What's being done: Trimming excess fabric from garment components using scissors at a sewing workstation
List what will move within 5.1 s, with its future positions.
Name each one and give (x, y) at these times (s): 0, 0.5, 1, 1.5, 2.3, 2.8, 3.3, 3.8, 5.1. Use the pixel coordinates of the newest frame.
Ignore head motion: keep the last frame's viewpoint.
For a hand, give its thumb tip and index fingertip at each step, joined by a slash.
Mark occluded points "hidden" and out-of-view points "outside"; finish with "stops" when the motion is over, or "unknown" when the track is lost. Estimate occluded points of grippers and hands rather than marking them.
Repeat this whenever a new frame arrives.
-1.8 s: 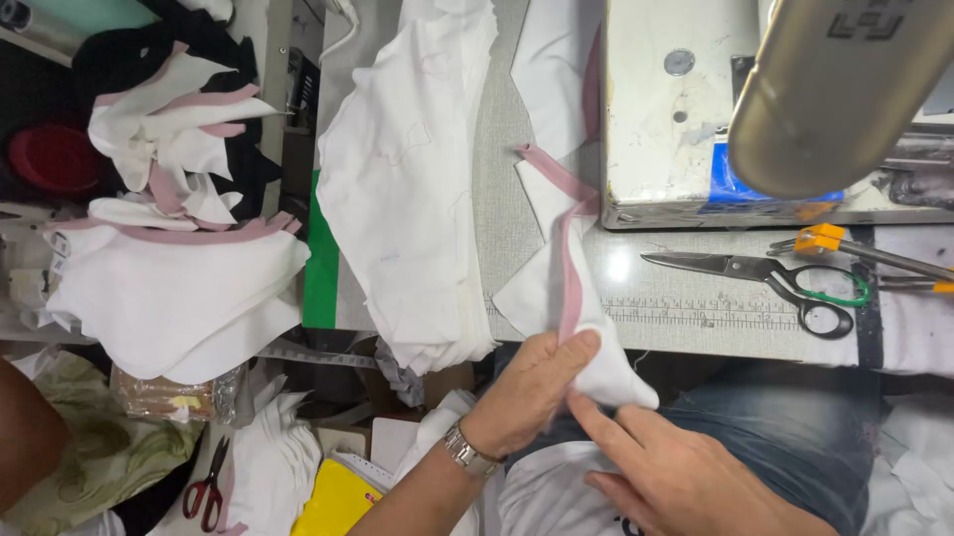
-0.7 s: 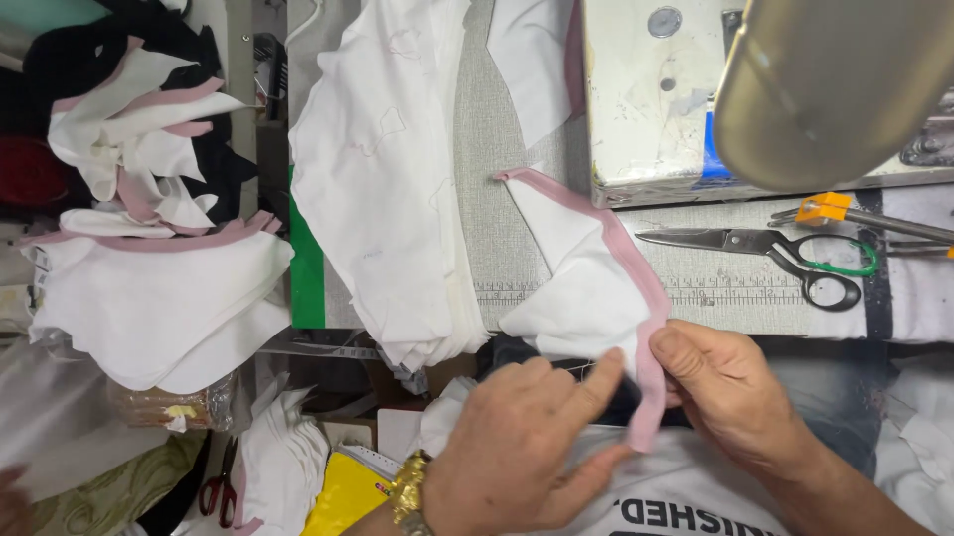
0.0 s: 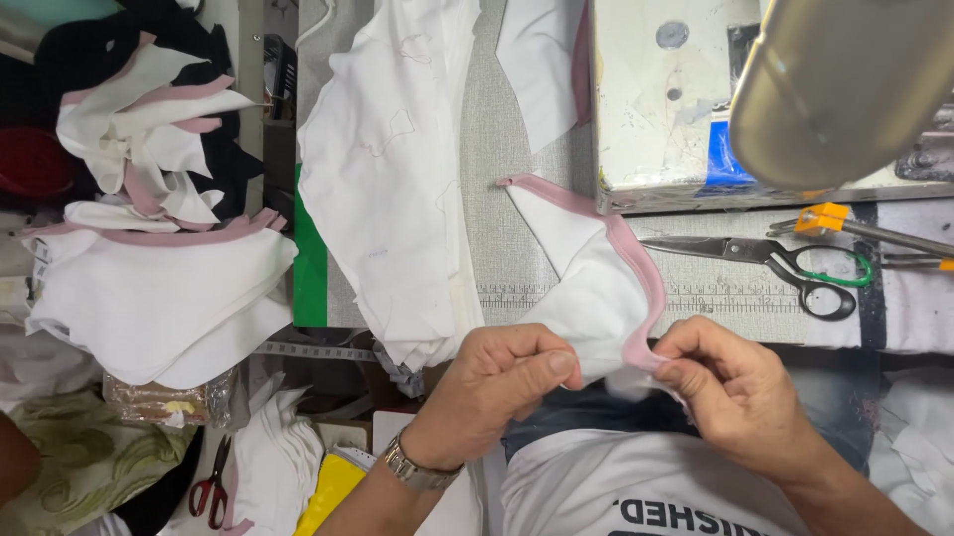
white fabric piece with pink trim: (599, 290) (600, 290) (599, 283) (603, 291) (605, 293) (597, 288) (582, 283) (579, 281) (594, 296)
left hand: (567, 358)/(576, 384) (617, 373)/(610, 341) (532, 308)/(532, 305) (567, 346)/(556, 371) (597, 361)/(597, 361) (580, 370)/(586, 376) (525, 354)/(540, 358) (498, 341)/(523, 340) (593, 357)/(606, 375)
right hand: (662, 363)/(660, 374) (652, 377)/(641, 364) (654, 376)/(644, 378) (662, 381)/(651, 377) (631, 431)/(612, 375) (738, 388)/(719, 354) (912, 409)/(932, 318) (749, 374)/(727, 358) (635, 387)/(620, 371)

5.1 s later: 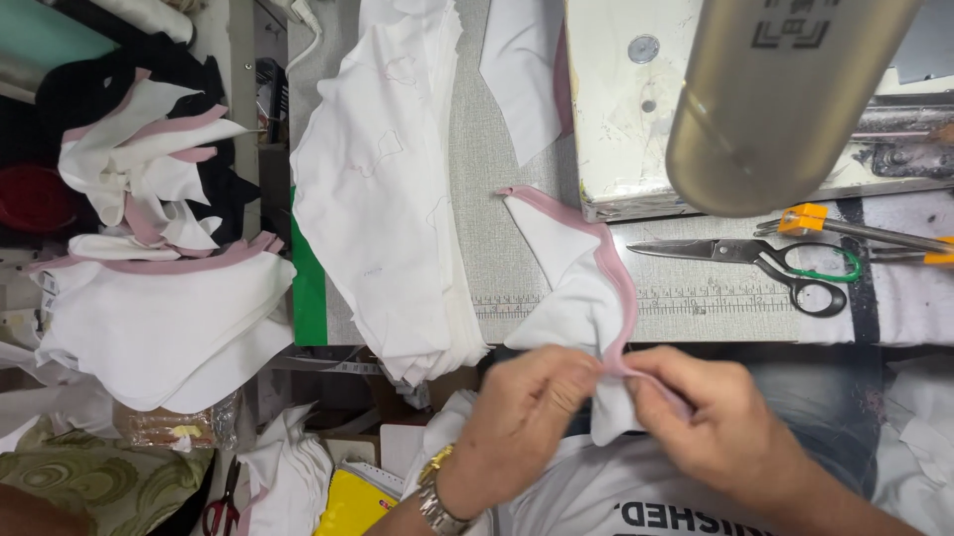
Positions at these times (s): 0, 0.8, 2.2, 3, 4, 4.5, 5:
white fabric piece with pink trim: (584, 305) (574, 313) (625, 324) (612, 312) (610, 329) (586, 327) (609, 311)
left hand: (583, 367)/(599, 383) (595, 416)/(534, 397) (624, 481)/(606, 450) (554, 359)/(552, 362) (622, 442)/(628, 388) (564, 412)/(571, 429) (628, 423)/(626, 342)
right hand: (630, 394)/(615, 378) (844, 400)/(832, 357) (652, 401)/(646, 389) (662, 394)/(646, 394) (809, 370)/(780, 372) (809, 413)/(779, 365) (637, 376)/(642, 425)

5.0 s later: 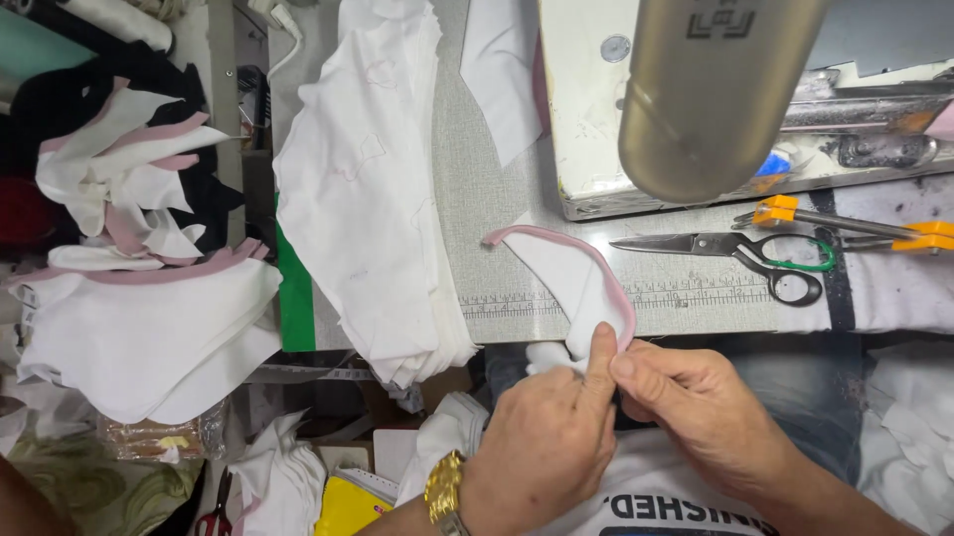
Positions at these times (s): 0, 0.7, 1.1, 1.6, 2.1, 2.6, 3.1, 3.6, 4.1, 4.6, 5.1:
white fabric piece with pink trim: (590, 302) (597, 319) (588, 321) (605, 324) (587, 322) (582, 332) (594, 325) (614, 322) (612, 318) (620, 325) (615, 332)
left hand: (612, 411)/(607, 332) (566, 374)/(563, 393) (530, 323)/(532, 315) (559, 356)/(556, 371) (598, 353)/(583, 383) (588, 407)/(554, 426) (587, 404)/(573, 414) (615, 446)/(596, 362) (543, 372)/(565, 391) (554, 355)/(581, 360) (605, 350)/(636, 352)
right hand: (619, 366)/(626, 414) (641, 396)/(630, 401) (641, 406)/(628, 393) (657, 390)/(648, 390) (631, 445)/(625, 385) (712, 344)/(702, 328) (769, 318)/(777, 326) (634, 364)/(641, 398) (638, 400)/(621, 395) (645, 393)/(633, 408) (617, 469)/(602, 410)

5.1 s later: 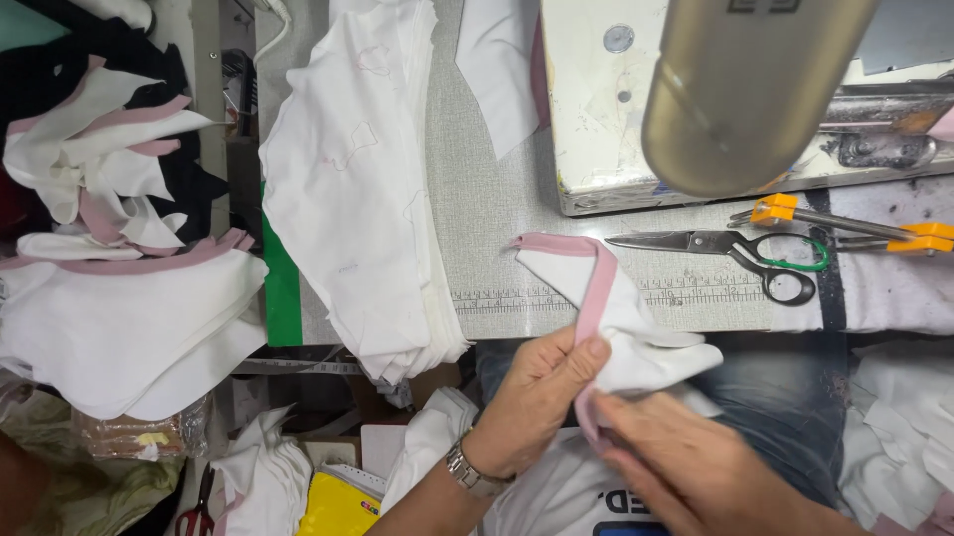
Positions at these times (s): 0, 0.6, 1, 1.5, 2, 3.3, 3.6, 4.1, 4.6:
white fabric piece with pink trim: (614, 328) (637, 339) (626, 315) (529, 273) (569, 268) (592, 282) (566, 269) (536, 209) (525, 234)
left hand: (604, 346)/(634, 348) (659, 417)/(666, 416) (663, 401)/(627, 348) (523, 245)/(452, 260) (545, 289)/(573, 209) unknown
right hand: (614, 466)/(600, 406) (723, 399)/(685, 389) (709, 400)/(710, 425) (597, 242)/(583, 230) (595, 280)/(572, 292) (655, 282)/(616, 285) (636, 316)/(594, 291) (657, 287)/(655, 244) (640, 280)/(593, 296)

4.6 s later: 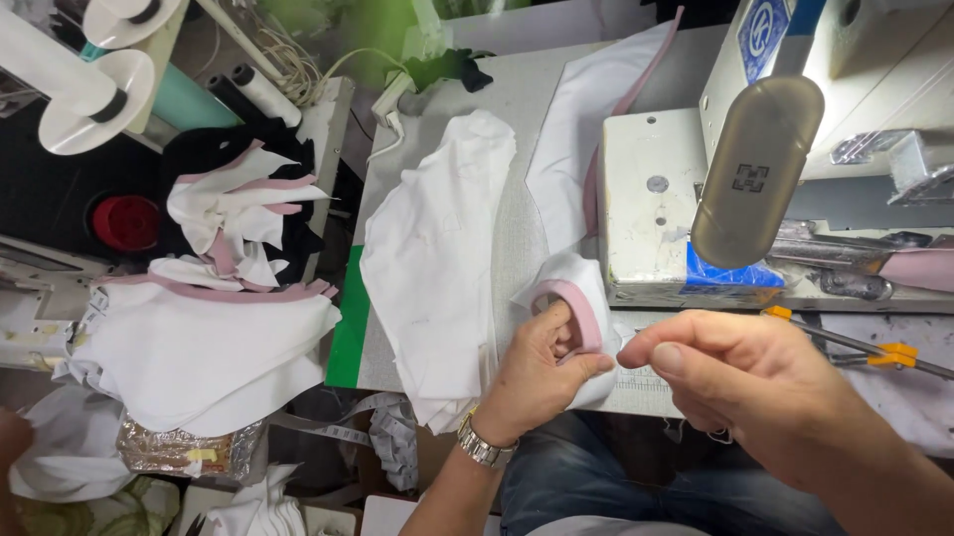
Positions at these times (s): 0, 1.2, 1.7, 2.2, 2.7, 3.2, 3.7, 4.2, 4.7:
white fabric piece with pink trim: (572, 316) (437, 252) (545, 310) (557, 301) (587, 308) (596, 307) (604, 308) (604, 330) (589, 329)
black scissors with green-wrapped handle: (723, 340) (723, 340) (723, 340) (731, 396) (661, 403) (693, 383) (683, 376) (728, 427) (723, 397)
left hand: (613, 361)/(582, 348) (380, 281)/(371, 260) (544, 321)/(557, 324) (579, 327)/(599, 324) (610, 327)/(598, 379) (597, 324)/(609, 340) (607, 334)/(629, 338) (583, 339)/(613, 343) (614, 363)/(620, 395)
right hand: (667, 353)/(628, 365) outside (716, 382)/(684, 328) (697, 397)/(691, 368) (643, 358)/(637, 358) (691, 370)/(647, 352) (651, 375)/(626, 347) (670, 423)/(672, 441) (632, 373)/(635, 337)

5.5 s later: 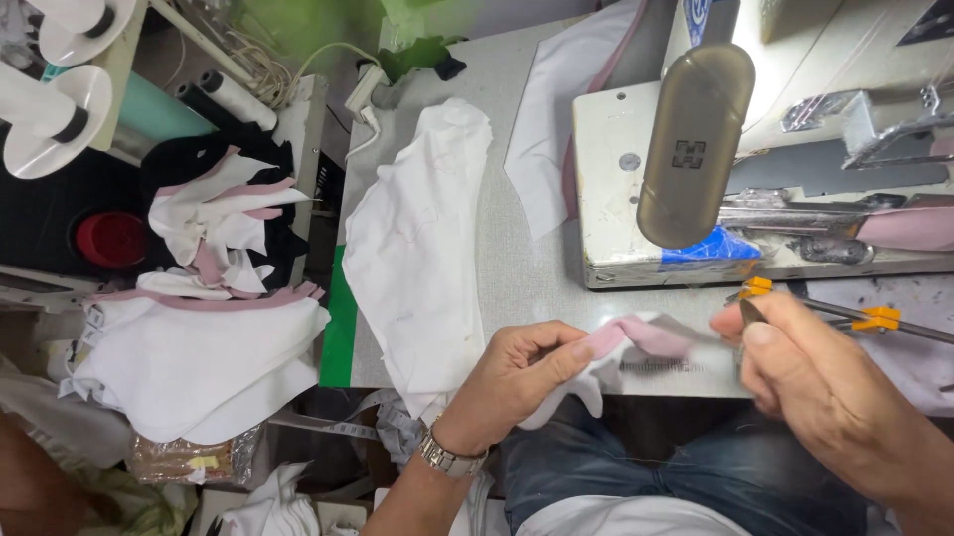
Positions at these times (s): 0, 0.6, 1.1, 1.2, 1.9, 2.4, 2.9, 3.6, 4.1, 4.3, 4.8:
white fabric piece with pink trim: (611, 350) (619, 343) (624, 349) (626, 350) (606, 408) (543, 410) (565, 412) (585, 421) (592, 445) (591, 459) (590, 475)
black scissors with green-wrapped handle: (768, 345) (654, 390) (658, 393) (658, 398) (643, 465) (661, 455) (634, 447) (638, 459) (640, 480) (654, 494) (662, 435)
left hand: (591, 349)/(601, 362) (595, 345)/(604, 368) (609, 386)/(591, 396) (615, 396)/(584, 412) (604, 471)/(559, 474) (555, 425)/(561, 422) (574, 430)/(562, 435) (595, 454)/(573, 460) (595, 494)/(553, 498) (591, 518)/(537, 514) (601, 497)/(556, 490)
right hand: (761, 327)/(715, 331) (637, 390)/(622, 401) (639, 393)/(650, 411) (638, 398)/(647, 420) (627, 451)/(637, 483) (647, 425)/(633, 448) (614, 448)/(622, 461) (616, 463)/(632, 474) (616, 474)/(632, 498) (634, 483)/(628, 481) (605, 476)/(554, 442)

